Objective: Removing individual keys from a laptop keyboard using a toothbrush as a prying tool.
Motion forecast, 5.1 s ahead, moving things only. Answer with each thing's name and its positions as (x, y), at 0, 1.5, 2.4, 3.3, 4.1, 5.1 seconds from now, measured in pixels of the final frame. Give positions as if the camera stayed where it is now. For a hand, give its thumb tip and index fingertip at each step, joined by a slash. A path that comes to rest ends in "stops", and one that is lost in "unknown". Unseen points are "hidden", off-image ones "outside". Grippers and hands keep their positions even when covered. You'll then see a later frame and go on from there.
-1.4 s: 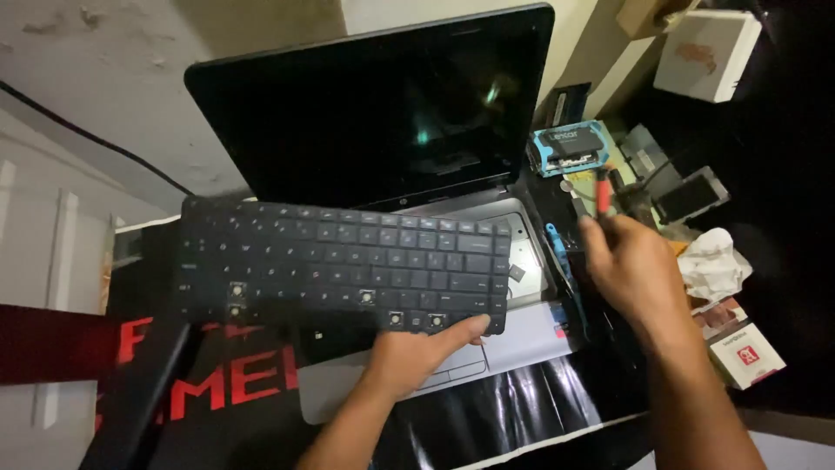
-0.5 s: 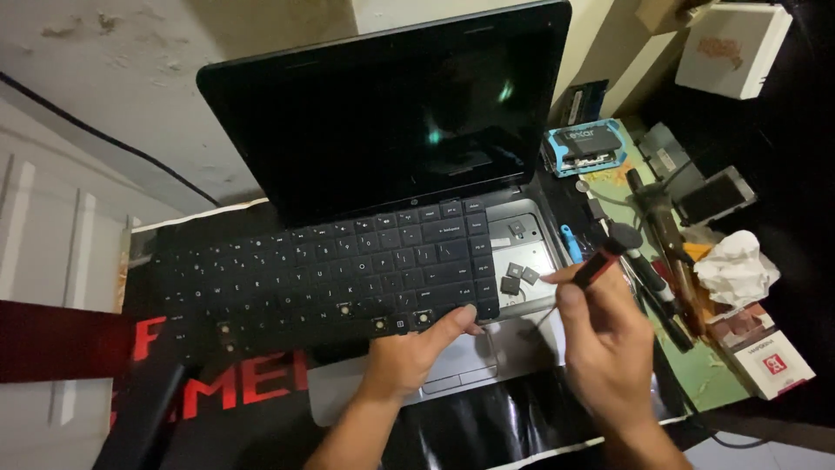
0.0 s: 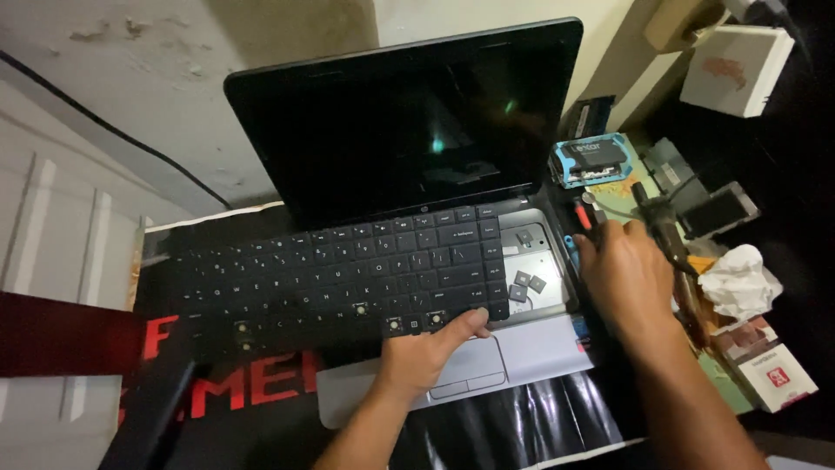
black laptop keyboard: (342, 282) (356, 232) (364, 244) (364, 241) (358, 240) (335, 244)
left hand: (479, 315)/(483, 336) (379, 253)/(373, 229) (398, 262)/(411, 287) (394, 262)/(409, 287) (387, 261)/(418, 293) (404, 266)/(420, 309)
right hand: (576, 238)/(606, 237) (505, 259)/(483, 220) (503, 258)/(480, 223) (502, 257)/(481, 226) (522, 236)/(503, 212) (581, 231)/(579, 229)

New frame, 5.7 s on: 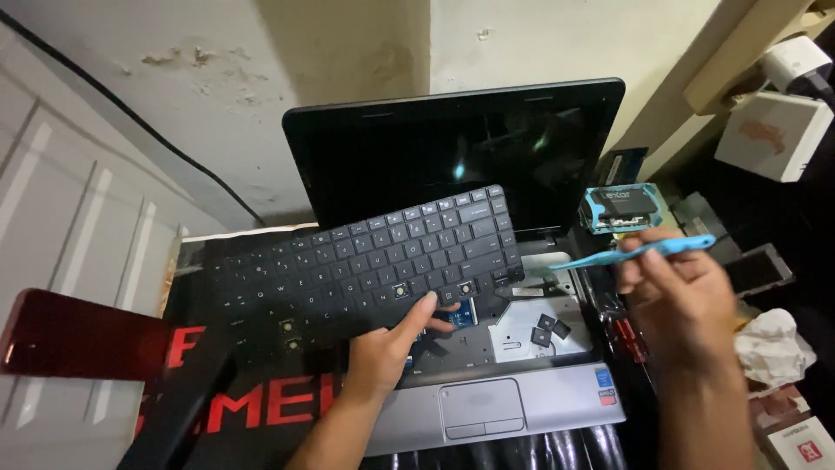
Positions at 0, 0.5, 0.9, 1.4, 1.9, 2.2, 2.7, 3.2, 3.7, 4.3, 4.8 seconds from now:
blue toothbrush: (633, 253) (597, 257) (592, 260) (570, 265) (597, 254) (595, 254) (570, 263) (557, 266) (585, 257) (560, 267) (571, 259)
left hand: (429, 301)/(452, 332) (428, 300)/(450, 331) (428, 300)/(435, 328) (428, 300)/(435, 302) (429, 300)/(446, 329) (426, 301)/(445, 326) (426, 300)/(448, 336) (424, 301)/(443, 337) (426, 303)/(444, 338) (426, 305)/(447, 328) (423, 300)/(445, 324)
right hand: (643, 255)/(638, 241) (615, 249)/(627, 233) (612, 251)/(621, 238) (591, 263)/(602, 247) (618, 245)/(631, 237) (607, 248)/(621, 239) (587, 257)/(598, 245) (574, 264)/(587, 252) (604, 248)/(620, 242) (577, 262)/(589, 242) (592, 255)/(609, 249)

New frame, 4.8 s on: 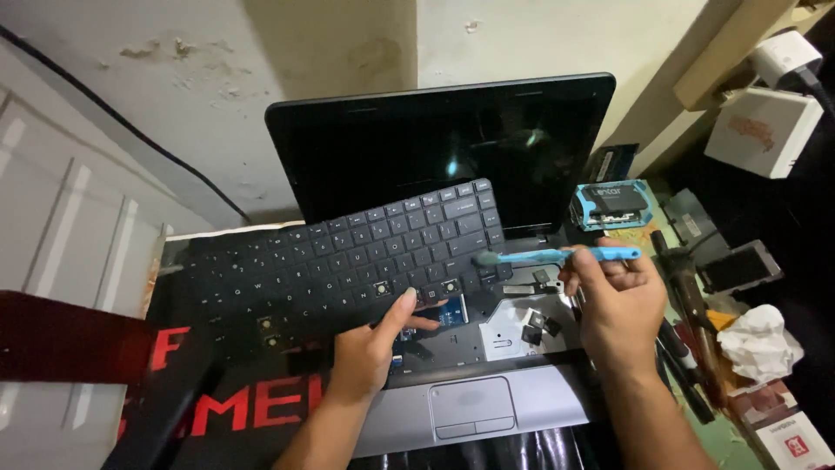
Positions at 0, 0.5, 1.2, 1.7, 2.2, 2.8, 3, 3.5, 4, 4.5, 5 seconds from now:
black laptop keyboard: (346, 272) (346, 272) (348, 271) (320, 281) (329, 288) (331, 289) (323, 287) (339, 274) stops
blue toothbrush: (558, 256) (527, 272) (545, 269) (469, 297) (467, 290) (469, 294) stops
left hand: (410, 299)/(433, 322) (415, 300)/(430, 312) (413, 300)/(434, 331) (396, 286)/(427, 300) (408, 293)/(441, 322) (414, 294)/(440, 318) (403, 288)/(431, 306) (408, 293)/(431, 315) (411, 292)/(433, 318) (408, 289)/(432, 309) (408, 290)/(430, 316)
right hand: (580, 251)/(597, 245) (546, 273)/(567, 260) (564, 271)/(586, 265) (477, 328)/(476, 302) (474, 328)/(475, 304) (470, 327)/(481, 319) (472, 338)/(501, 343) (476, 329)/(482, 316) (481, 334)/(499, 338) (484, 331)/(492, 332) (482, 339)/(495, 339)

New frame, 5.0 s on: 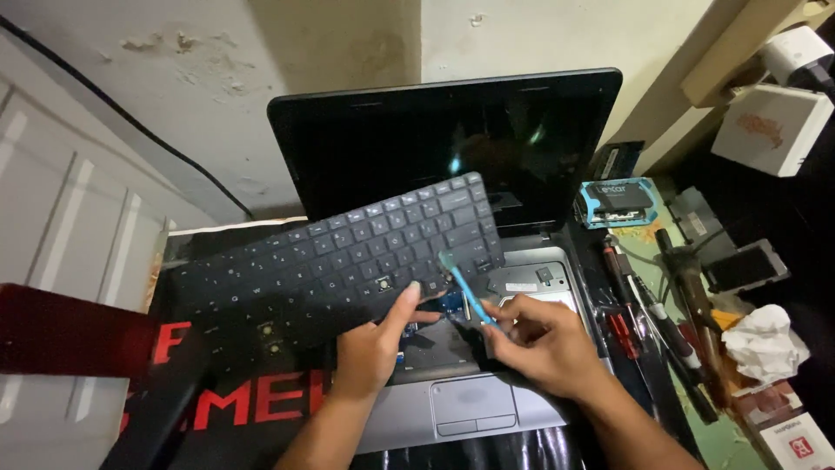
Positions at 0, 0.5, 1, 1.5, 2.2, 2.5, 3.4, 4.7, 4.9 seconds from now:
black laptop keyboard: (342, 270) (337, 269) (339, 273) (348, 282) (371, 280) (369, 275) (365, 276) stops
blue toothbrush: (472, 296) (486, 283) (508, 264) (631, 236) (549, 267) (551, 264) (549, 265) (565, 255) (586, 251)
left hand: (411, 289)/(433, 315) (410, 289)/(432, 309) (412, 290)/(440, 325) (424, 302)/(444, 330) (438, 308)/(452, 335) (433, 305)/(450, 337) (431, 304)/(448, 334) stops
right hand: (486, 338)/(499, 338) (490, 318)/(495, 308) (511, 309)/(517, 273) (594, 267)/(609, 207) (552, 266)/(575, 252) (553, 267)/(578, 250) (547, 267)/(573, 252) (567, 260)/(583, 243) (582, 253)/(602, 237)

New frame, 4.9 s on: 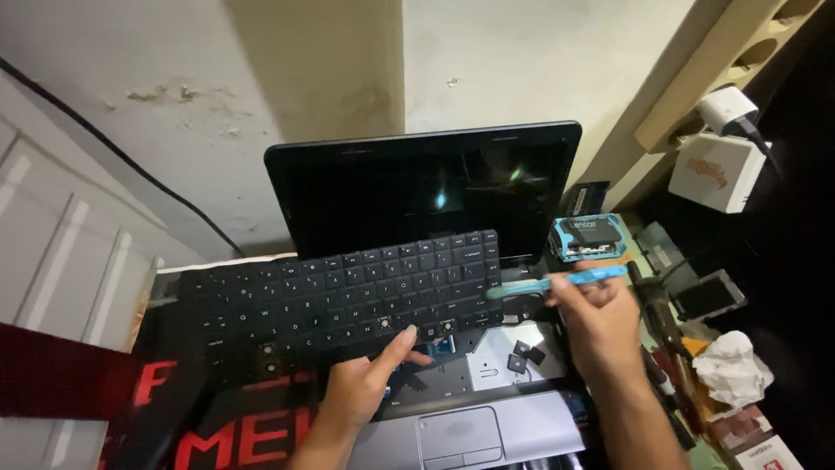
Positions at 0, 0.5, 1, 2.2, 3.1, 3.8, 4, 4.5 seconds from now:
black laptop keyboard: (347, 304) (345, 306) (343, 308) (352, 304) (346, 302) (359, 310) (355, 307) (363, 311)
blue toothbrush: (557, 282) (534, 288) (534, 288) (524, 292) (562, 281) (536, 287) (562, 280) (531, 292)
right hand: (554, 283)/(572, 268) (535, 289)/(553, 274) (534, 288)/(548, 276) (521, 294)/(541, 283) (561, 280)/(577, 279) (536, 291)/(556, 277) (559, 281)/(578, 272) (529, 294)/(549, 284)

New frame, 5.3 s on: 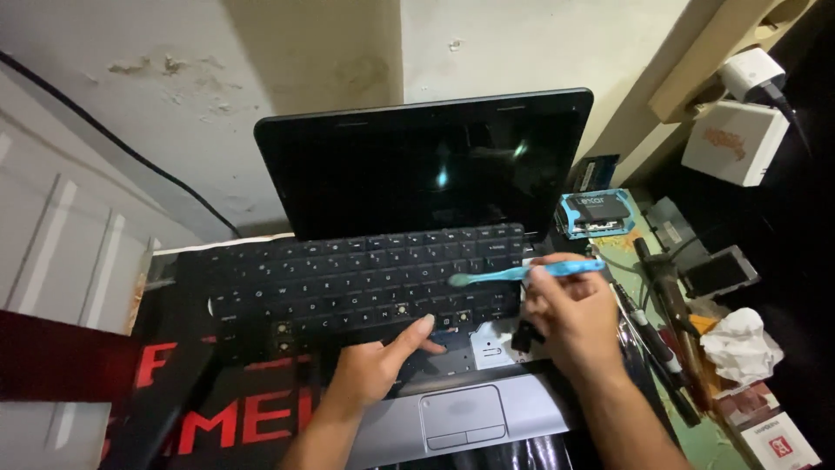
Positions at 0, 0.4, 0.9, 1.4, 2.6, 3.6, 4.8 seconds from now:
black laptop keyboard: (368, 290) (366, 289) (364, 288) (358, 287) (366, 284) (342, 282) (344, 276)
blue toothbrush: (527, 273) (517, 276) (514, 274) (543, 264) (528, 283) (557, 275) (524, 293)
left hand: (428, 323)/(436, 324) (427, 322)/(438, 349) (423, 319)/(436, 356) (417, 319)/(433, 345) (424, 321)/(437, 348) (405, 309)/(425, 335) (405, 304)/(427, 330)
right hand: (532, 276)/(538, 267) (524, 277)/(532, 270) (522, 277)/(529, 271) (550, 265)/(558, 258) (530, 281)/(543, 259) (557, 272)/(572, 264) (527, 290)/(526, 292)

